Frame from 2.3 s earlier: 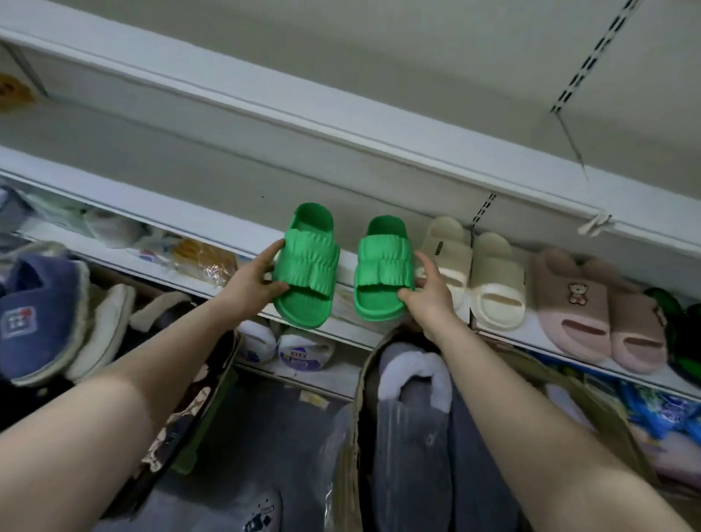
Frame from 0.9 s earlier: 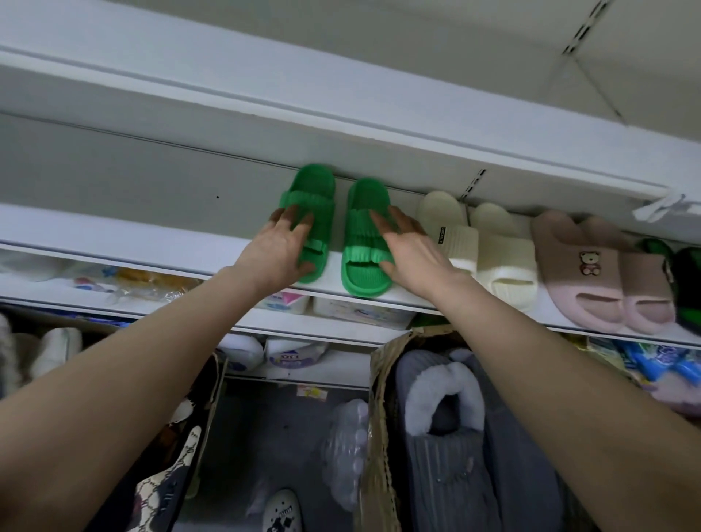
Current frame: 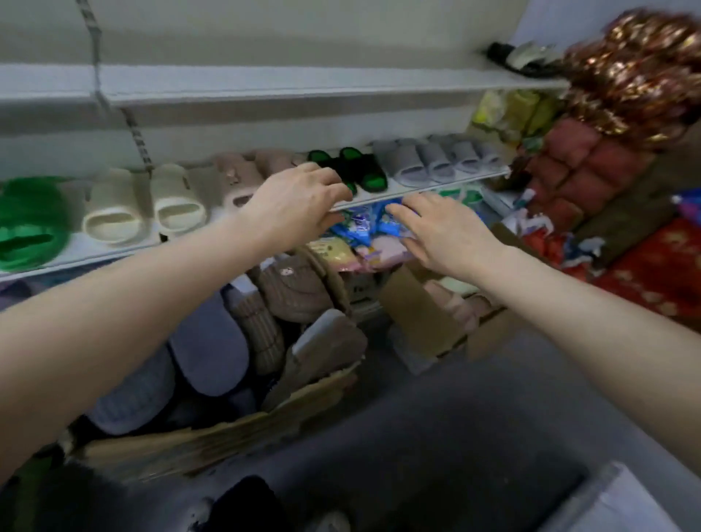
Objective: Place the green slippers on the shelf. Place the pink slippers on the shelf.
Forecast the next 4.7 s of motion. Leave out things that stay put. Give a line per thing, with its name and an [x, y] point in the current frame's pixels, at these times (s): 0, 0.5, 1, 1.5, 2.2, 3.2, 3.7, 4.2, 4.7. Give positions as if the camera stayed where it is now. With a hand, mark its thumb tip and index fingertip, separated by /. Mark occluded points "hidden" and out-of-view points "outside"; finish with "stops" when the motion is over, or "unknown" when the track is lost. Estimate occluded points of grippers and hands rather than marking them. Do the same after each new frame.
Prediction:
pink ruffled slipper: hidden [492, 264] [492, 264] [492, 264] [491, 271] [478, 269] [467, 275] [457, 277] [476, 271]
pink ruffled slipper: hidden [483, 305] [483, 305] [483, 305] [483, 305] [483, 305] [483, 305] [476, 294] [503, 275]
left hand: [339, 217]/[342, 199] [507, 241]/[509, 229] [505, 240]/[505, 237] [489, 284]/[484, 278] [464, 306]/[459, 295] [468, 280]/[453, 278] [460, 289]/[443, 285] [453, 291]/[435, 287] [478, 289]/[456, 285]
right hand: [409, 241]/[400, 209] [560, 271]/[551, 261] [556, 260]/[549, 246] [530, 270]/[519, 261] [491, 271]/[484, 264] [493, 273]/[478, 256] [496, 283]/[481, 281] [496, 288]/[491, 288] [504, 258]/[504, 264]

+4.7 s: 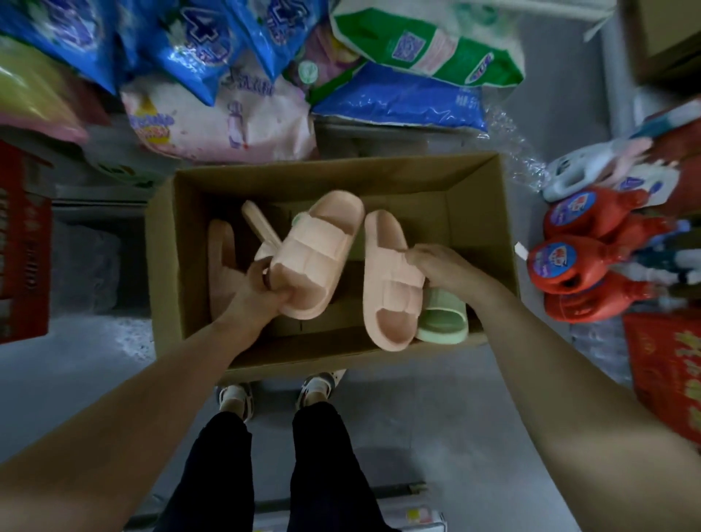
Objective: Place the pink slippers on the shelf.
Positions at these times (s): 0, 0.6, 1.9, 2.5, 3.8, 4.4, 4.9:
pink ruffled slipper: [315, 253] [315, 281] [103, 276] hidden hidden hidden hidden
pink ruffled slipper: [391, 280] [372, 298] [218, 293] hidden hidden hidden hidden
left hand: [295, 291]/[276, 258] [306, 303]/[283, 283] [72, 358]/[52, 287] unknown
right hand: [403, 253]/[397, 263] [383, 282]/[381, 258] [235, 360]/[254, 242] unknown

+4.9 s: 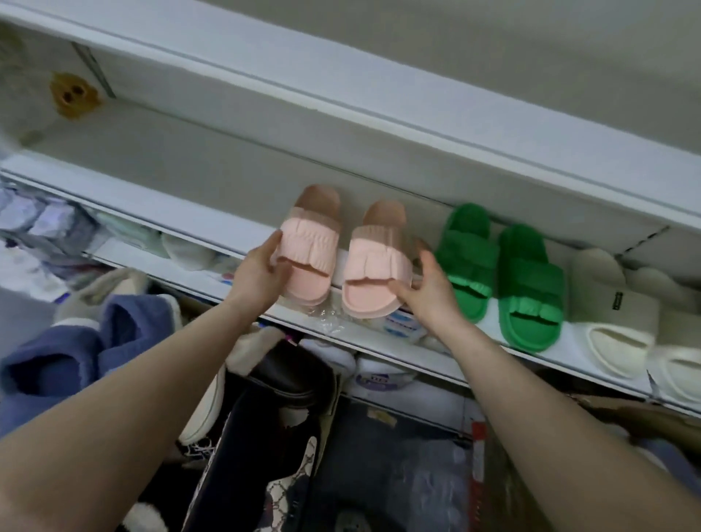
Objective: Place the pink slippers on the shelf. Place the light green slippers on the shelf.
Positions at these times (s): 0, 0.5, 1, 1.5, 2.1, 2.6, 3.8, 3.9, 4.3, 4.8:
pink ruffled slipper: [310, 245] [325, 221] [326, 219] [324, 214] [324, 214] hidden hidden hidden hidden hidden
pink ruffled slipper: [377, 259] [375, 246] [378, 238] [383, 241] [383, 241] hidden hidden hidden hidden hidden
left hand: [290, 260]/[277, 230] [316, 271]/[295, 213] [321, 265]/[297, 211] [352, 293]/[365, 256] outside unknown
right hand: [387, 285]/[411, 242] [382, 275]/[386, 232] [388, 263]/[384, 210] [445, 314]/[437, 257] outside unknown

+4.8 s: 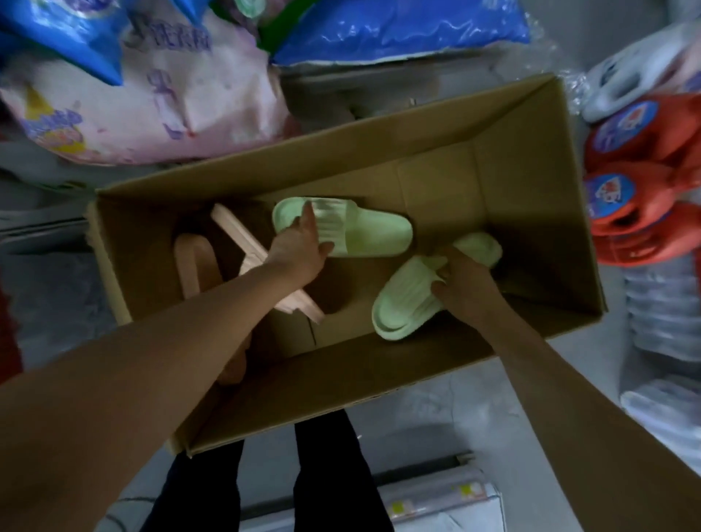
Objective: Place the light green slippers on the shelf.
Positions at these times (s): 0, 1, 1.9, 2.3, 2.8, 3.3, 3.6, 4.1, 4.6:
light green slipper: [343, 228] [400, 194] [376, 226] [315, 296] [309, 292] [70, 354] outside hidden hidden
light green slipper: [429, 287] [382, 268] [426, 291] [387, 320] [391, 312] [143, 482] hidden hidden hidden
left hand: [332, 241]/[306, 195] [349, 219]/[366, 178] [380, 219]/[377, 221] [319, 305]/[299, 239] [302, 334]/[275, 256] outside unknown
right hand: [433, 282]/[434, 249] [416, 243]/[429, 225] [444, 251]/[438, 249] [375, 298]/[401, 265] [393, 321]/[407, 261] [204, 495]/[254, 313] unknown

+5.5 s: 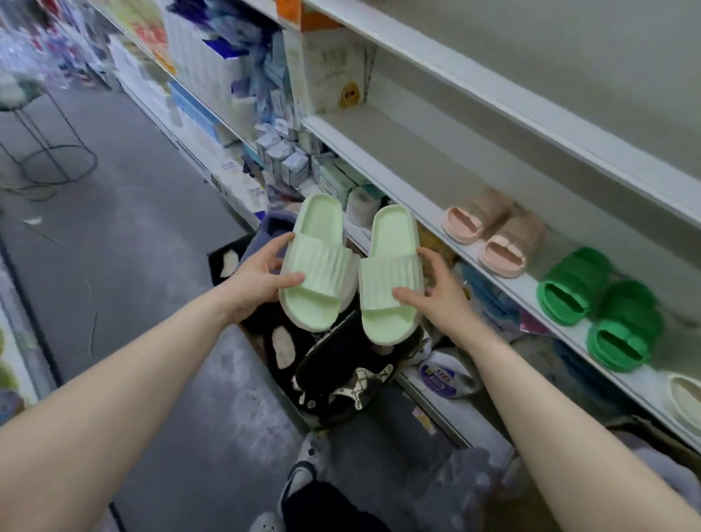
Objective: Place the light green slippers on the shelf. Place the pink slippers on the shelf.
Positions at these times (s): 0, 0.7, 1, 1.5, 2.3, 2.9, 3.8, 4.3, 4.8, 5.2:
light green slipper: [318, 263] [374, 178] [387, 163] [395, 152] stops
light green slipper: [391, 275] [418, 194] [417, 184] [419, 176] [425, 176] stops
left hand: [304, 278]/[297, 238] [364, 176]/[368, 159] [378, 157]/[380, 147] [380, 181]/[397, 145] [389, 180]/[405, 162] [542, 324]/[585, 318] unknown
right hand: [392, 291]/[415, 248] [416, 199]/[441, 183] [418, 184]/[438, 175] [406, 187]/[430, 164] [421, 192]/[439, 171] [593, 402]/[644, 373] unknown

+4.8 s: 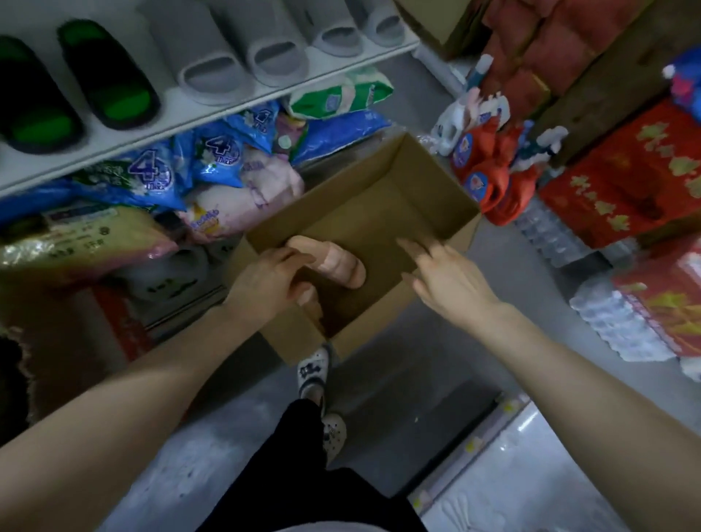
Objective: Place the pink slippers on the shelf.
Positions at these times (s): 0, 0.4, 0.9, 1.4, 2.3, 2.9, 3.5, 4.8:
pink ruffled slipper: [308, 302] [308, 302] [288, 289] [337, 249] [345, 238] [297, 234] outside hidden
pink ruffled slipper: [329, 261] [329, 261] [325, 256] [371, 230] [378, 219] [349, 195] outside hidden
left hand: [302, 290]/[310, 263] [319, 269]/[318, 247] [323, 293]/[311, 280] [337, 256]/[337, 235] [359, 254]/[326, 230] [317, 267]/[258, 226] outside unknown
right hand: [408, 277]/[405, 242] [380, 245]/[375, 226] [342, 256]/[328, 241] [377, 232]/[371, 216] [382, 227]/[375, 210] [355, 184]/[334, 159] outside unknown

